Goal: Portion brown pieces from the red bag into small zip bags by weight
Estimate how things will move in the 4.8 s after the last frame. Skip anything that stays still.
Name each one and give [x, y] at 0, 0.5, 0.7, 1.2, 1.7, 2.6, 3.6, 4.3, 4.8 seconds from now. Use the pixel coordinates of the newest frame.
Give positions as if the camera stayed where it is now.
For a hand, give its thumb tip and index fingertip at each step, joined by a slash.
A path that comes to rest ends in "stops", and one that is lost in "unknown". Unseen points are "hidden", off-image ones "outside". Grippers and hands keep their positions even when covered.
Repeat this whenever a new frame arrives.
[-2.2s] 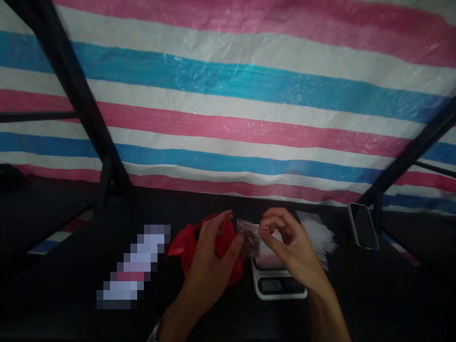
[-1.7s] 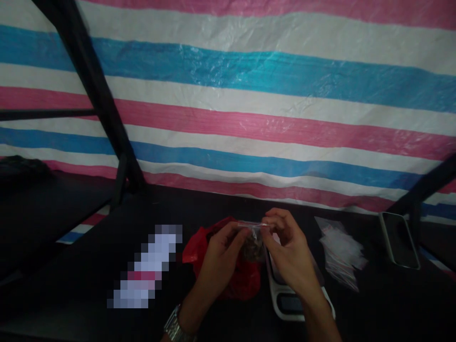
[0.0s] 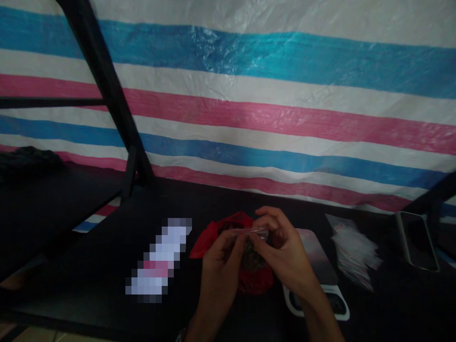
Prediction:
small filled clear zip bag: [252, 247] [286, 214] [278, 210] [272, 217] stops
small clear zip bag: hidden hidden hidden hidden hidden hidden hidden [308, 242] [263, 290]
red plastic bag of brown pieces: [237, 252] [237, 252] [237, 252] [241, 253] [237, 252] [241, 258] [242, 262] [234, 259] [234, 259]
left hand: [246, 235]/[248, 236] [229, 247]/[238, 239] [206, 248]/[219, 243] [212, 249]/[219, 225] [201, 244]/[213, 232] [208, 284]/[235, 286] [230, 292]/[250, 287] [292, 313]/[283, 278] [265, 289]/[264, 266]
right hand: [249, 233]/[255, 215] [289, 205]/[298, 200] [281, 207]/[284, 205] [264, 248]/[247, 235] [261, 227]/[247, 227] [282, 263]/[262, 271] [353, 242]/[344, 234] [320, 268]/[315, 277] [271, 294]/[260, 291]

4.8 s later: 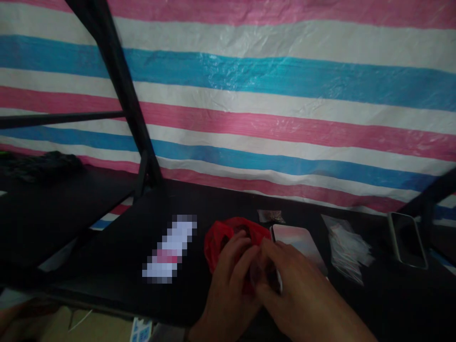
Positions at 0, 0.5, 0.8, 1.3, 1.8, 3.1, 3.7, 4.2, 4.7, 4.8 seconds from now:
small clear zip bag: [256, 271] [272, 283] [240, 253] [220, 265] [226, 280] [233, 269] [218, 255] [222, 251] [242, 254] [242, 252]
small clear plastic scoop cup: hidden hidden hidden hidden hidden hidden [235, 237] [242, 230] [247, 244] [247, 243]
left hand: [258, 271]/[257, 251] [285, 295]/[272, 263] [246, 250]/[239, 236] [224, 256]/[220, 247] [222, 260]/[223, 256] [237, 262]/[228, 251] [220, 239]/[220, 238] [226, 244]/[218, 234] [243, 253]/[247, 238] [242, 252]/[245, 235]
right hand: [263, 274]/[254, 272] [282, 282]/[273, 282] [261, 229]/[250, 233] [237, 234]/[234, 230] [247, 253]/[236, 247] [253, 239]/[242, 238] [238, 240]/[227, 234] [246, 234]/[237, 223] [260, 250]/[233, 239] [261, 247]/[233, 236]

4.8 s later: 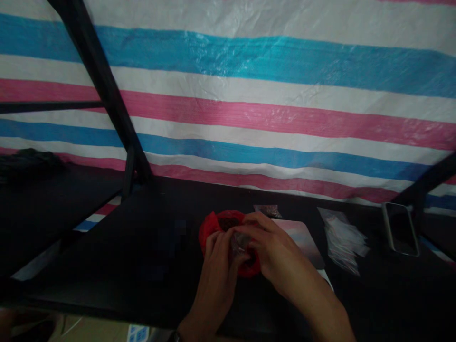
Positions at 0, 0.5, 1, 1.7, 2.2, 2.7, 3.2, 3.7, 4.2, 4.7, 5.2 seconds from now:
small clear zip bag: [237, 250] [225, 246] [198, 246] [193, 242] [209, 245] [218, 244] [198, 243] [185, 250] [197, 252] [213, 253] [214, 251]
small clear plastic scoop cup: [242, 240] [237, 230] [236, 230] [223, 234] [230, 227] [222, 239] [236, 231] [231, 244] [228, 238] [230, 234] [217, 246]
left hand: [237, 250]/[241, 232] [227, 246]/[224, 225] [205, 237]/[197, 224] [207, 244]/[198, 219] [216, 237]/[210, 226] [224, 240]/[222, 226] [211, 232]/[206, 226] [197, 243]/[191, 236] [214, 249]/[204, 238] [224, 243]/[216, 236] [225, 244]/[219, 231]
right hand: [257, 244]/[228, 234] [243, 235]/[227, 224] [241, 233]/[229, 226] [226, 236]/[216, 228] [234, 231]/[225, 222] [236, 239]/[207, 235] [241, 234]/[230, 226] [245, 247]/[228, 239] [228, 246]/[215, 237] [236, 238]/[227, 228] [228, 242]/[206, 247]

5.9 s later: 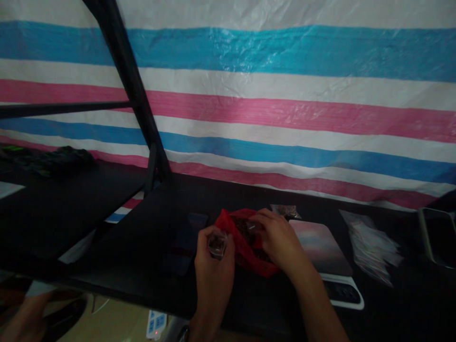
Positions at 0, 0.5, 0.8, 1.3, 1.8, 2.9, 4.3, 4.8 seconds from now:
small clear zip bag: [217, 246] [220, 244] [213, 244] [215, 240] [220, 241] [229, 245] [255, 243] [258, 252]
small clear plastic scoop cup: [252, 227] [246, 233] [252, 230] [246, 229] [244, 226] [244, 235] hidden hidden
left hand: [230, 234]/[222, 234] [233, 241]/[226, 237] [225, 233]/[217, 237] [227, 239]/[218, 235] [231, 232]/[223, 230] [237, 246]/[225, 224] [249, 235]/[251, 234] [257, 238]/[254, 238]
right hand: [262, 230]/[246, 222] [248, 237]/[232, 228] [257, 234]/[247, 224] [247, 232]/[236, 223] [250, 231]/[240, 222] [253, 238]/[236, 225] [275, 237]/[268, 242] [263, 223]/[260, 214]

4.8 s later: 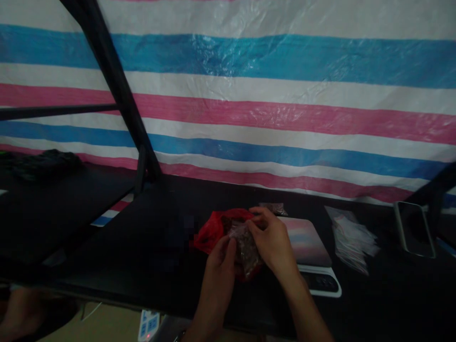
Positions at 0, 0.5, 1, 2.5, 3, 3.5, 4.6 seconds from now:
small clear zip bag: [244, 249] [243, 253] [234, 242] [300, 240] [300, 240] [299, 228] [241, 247]
left hand: [240, 234]/[240, 236] [236, 232]/[237, 252] [224, 236]/[231, 234] unknown
right hand: [248, 220]/[245, 212] [238, 222]/[237, 220] [240, 226]/[242, 215] [328, 214]/[320, 215] [313, 220]/[308, 217] [312, 217]/[311, 208] [234, 219]/[233, 210]

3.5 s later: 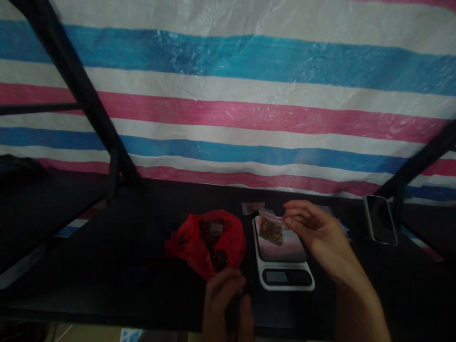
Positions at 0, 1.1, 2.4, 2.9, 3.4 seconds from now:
small clear zip bag: [271, 228] [219, 251] [273, 239] [274, 237] [277, 228]
left hand: [233, 286]/[231, 270] [204, 243]/[216, 240] unknown
right hand: [281, 216]/[282, 207] [210, 222]/[209, 214] [304, 219]/[299, 216] [289, 224]/[284, 224] [290, 216]/[290, 220]

